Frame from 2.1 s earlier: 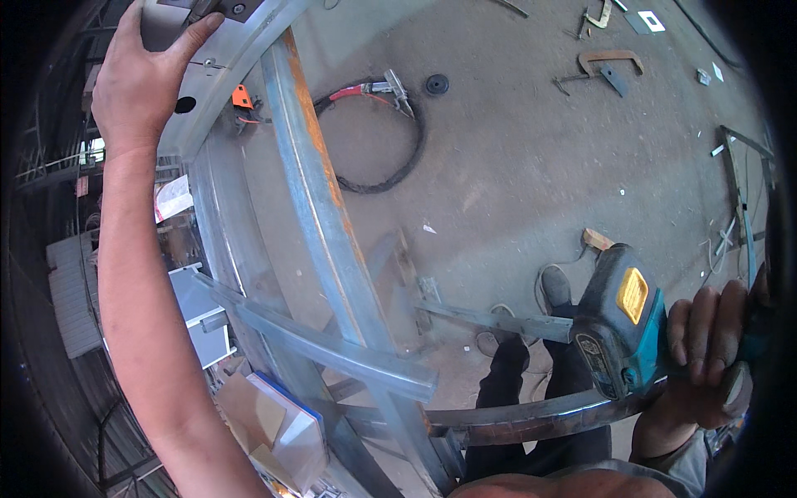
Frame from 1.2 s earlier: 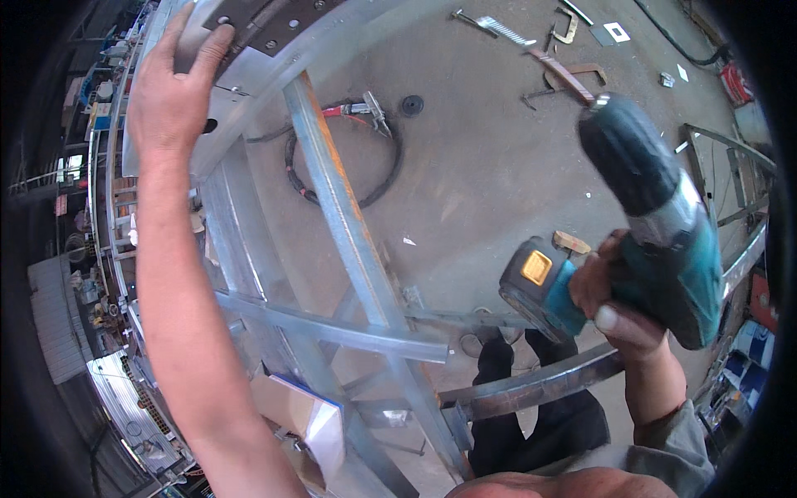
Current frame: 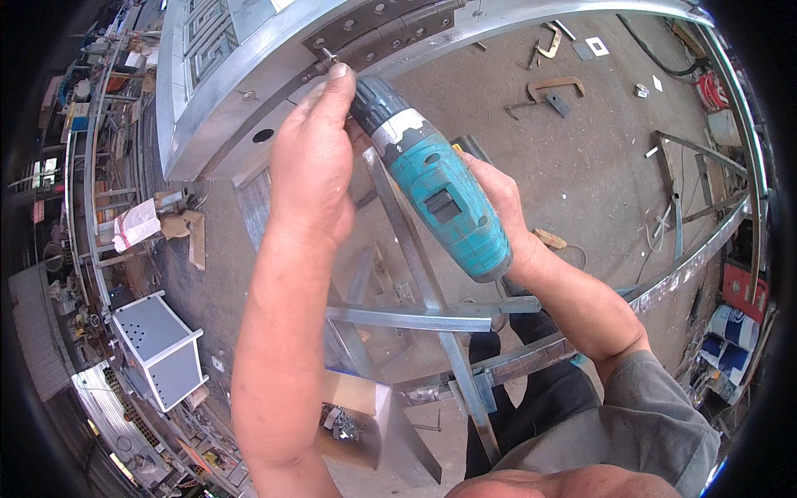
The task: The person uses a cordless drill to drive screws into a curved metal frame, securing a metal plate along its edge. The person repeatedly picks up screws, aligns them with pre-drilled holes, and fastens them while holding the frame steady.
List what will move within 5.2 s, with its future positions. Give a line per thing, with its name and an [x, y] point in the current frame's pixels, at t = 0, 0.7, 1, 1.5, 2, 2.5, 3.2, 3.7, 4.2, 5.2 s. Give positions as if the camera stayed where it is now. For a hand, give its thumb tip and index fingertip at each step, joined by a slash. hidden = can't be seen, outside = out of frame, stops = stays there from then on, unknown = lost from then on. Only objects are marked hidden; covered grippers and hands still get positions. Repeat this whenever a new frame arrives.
teal cordless drill: [426, 178] [417, 182] [419, 183] [416, 180] [410, 186] [408, 193] [403, 199] [398, 204] stops
left hand: [336, 70]/[366, 79] [326, 60]/[345, 57] [329, 61]/[349, 61] [326, 59]/[345, 57] [268, 69]/[290, 67] [283, 85]/[254, 23] [322, 82]/[251, 25] [328, 78]/[253, 23] unknown
right hand: [429, 206]/[433, 155] [422, 206]/[426, 158] [424, 210]/[425, 160] [422, 210]/[424, 160] [413, 220]/[417, 172] [407, 230]/[412, 183] [396, 232]/[403, 186] [395, 235]/[402, 186] stops

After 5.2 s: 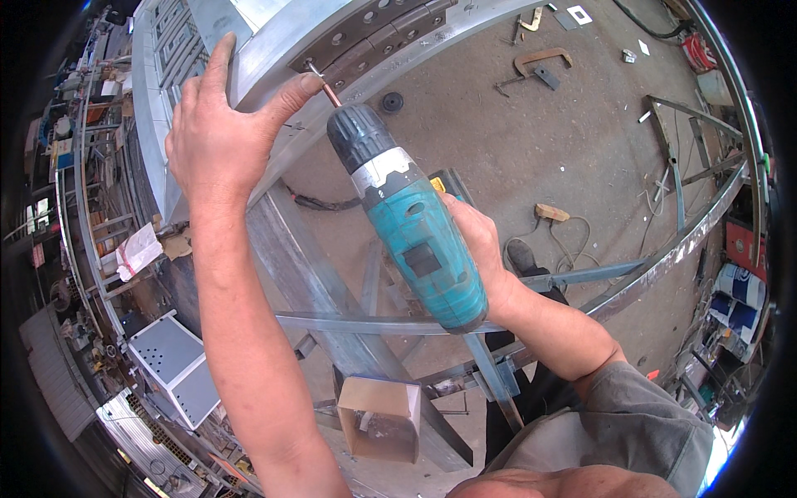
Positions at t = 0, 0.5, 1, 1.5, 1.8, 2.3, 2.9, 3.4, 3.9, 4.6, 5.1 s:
left hand: [325, 95]/[227, 44] [324, 94]/[226, 45] [327, 95]/[227, 45] [327, 94]/[227, 46] [327, 93]/[227, 46] [326, 94]/[226, 45] [325, 95]/[226, 44] [328, 98]/[227, 46] [330, 97]/[227, 46] [327, 95]/[227, 46] [270, 117]/[233, 42]

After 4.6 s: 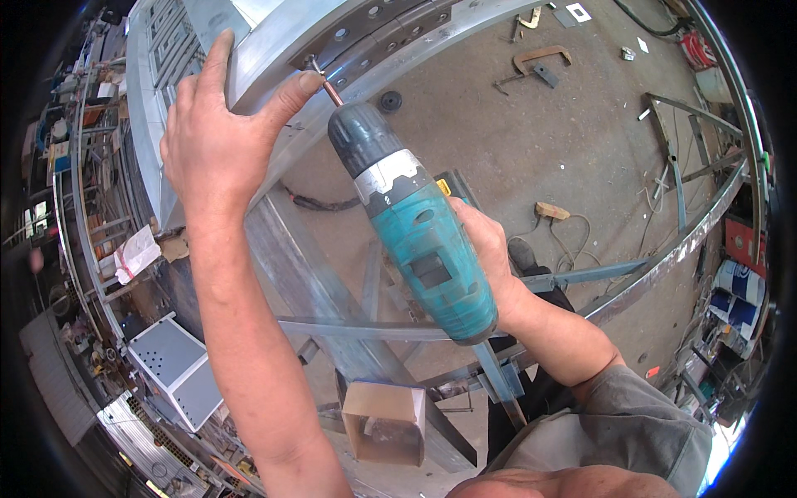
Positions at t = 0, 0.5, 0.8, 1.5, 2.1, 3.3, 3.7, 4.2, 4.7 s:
teal cordless drill: [413, 223] [417, 222] [423, 217] [428, 215] [429, 212] [426, 213] [426, 214] [437, 209] [432, 215]
left hand: [329, 94]/[224, 44] [269, 118]/[230, 39] [263, 122]/[234, 39] [259, 118]/[232, 36] [261, 118]/[235, 39] [288, 110]/[232, 50] stops
right hand: [411, 259]/[414, 206] [410, 267]/[415, 211] [416, 264]/[421, 211] [423, 263]/[428, 214] [428, 258]/[433, 210] [432, 250]/[437, 206] [430, 252]/[434, 206] [437, 247]/[440, 202] [436, 246]/[438, 201]

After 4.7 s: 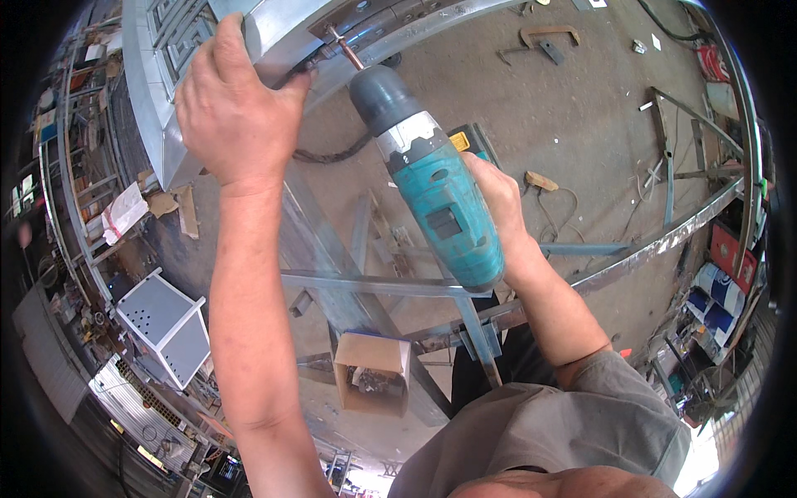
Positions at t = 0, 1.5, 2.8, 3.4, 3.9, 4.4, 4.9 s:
teal cordless drill: [431, 179] [429, 167] [559, 251] [591, 337] [565, 392] [514, 421] [545, 390]
small silver screw: hidden hidden hidden hidden [357, 348] [390, 389] [417, 395]
left hand: [297, 73]/[243, 15] [301, 67]/[245, 7] [274, 66]/[185, 20] [361, 355]/[356, 336] [360, 354]/[353, 348] [379, 394]/[377, 388] [404, 392]/[404, 382]
right hand: [432, 208]/[438, 168] [433, 197]/[437, 154] [560, 270]/[571, 229] [565, 366]/[571, 350] [553, 412]/[556, 394] [511, 447]/[507, 433] [535, 426]/[528, 404]

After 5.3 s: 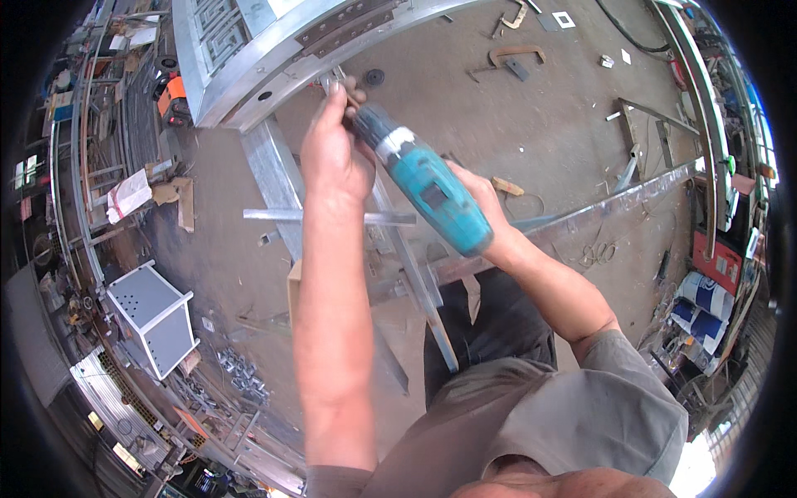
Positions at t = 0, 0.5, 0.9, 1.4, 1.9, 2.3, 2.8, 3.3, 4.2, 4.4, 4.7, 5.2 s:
teal cordless drill: [421, 178] [383, 117] [379, 116] [376, 117] [376, 118] [377, 117] [377, 119] stops
small silver screw: [337, 76] [323, 36] stops
left hand: [331, 86]/[348, 80] [327, 39]/[340, 37] [327, 37]/[339, 35] [321, 37]/[336, 36] [320, 38]/[334, 40] [267, 72]/[243, 28] [268, 74]/[238, 43] [280, 72]/[241, 43] stops
right hand: [427, 205]/[425, 177] [386, 140]/[388, 105] [382, 137]/[384, 107] [379, 138]/[380, 106] [375, 137]/[379, 111] [374, 137]/[379, 114] [370, 143]/[375, 115] [372, 142]/[377, 117] [376, 143]/[382, 117] [379, 141]/[384, 115] stops

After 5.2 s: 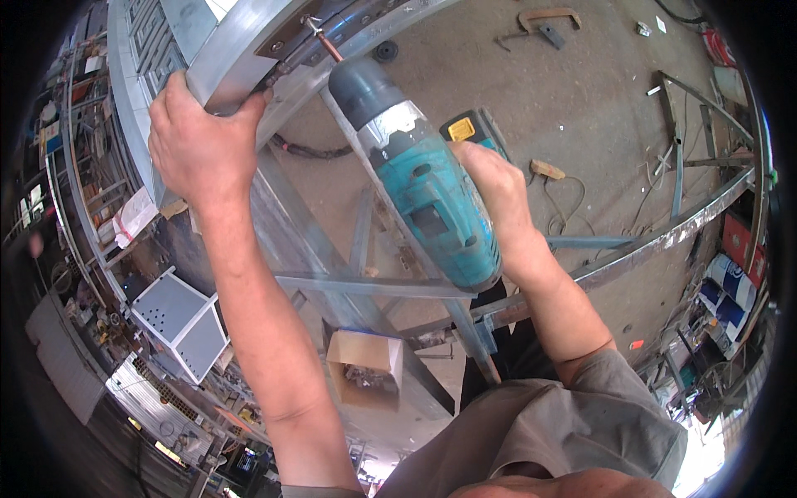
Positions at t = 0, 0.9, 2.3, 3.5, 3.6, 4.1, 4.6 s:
teal cordless drill: [420, 173] [432, 169] [429, 161] [490, 199] [529, 225] [595, 327] [540, 370]
left hand: [256, 94]/[181, 71] [258, 95]/[181, 73] [257, 95]/[181, 73] [257, 88]/[189, 61] [247, 87]/[170, 68] [362, 364]/[356, 346] [358, 357]/[354, 353]
right hand: [434, 194]/[434, 155] [446, 186]/[446, 144] [448, 174]/[445, 139] [518, 218]/[516, 154] [537, 245]/[539, 186] [566, 353]/[567, 339] [539, 394]/[542, 359]

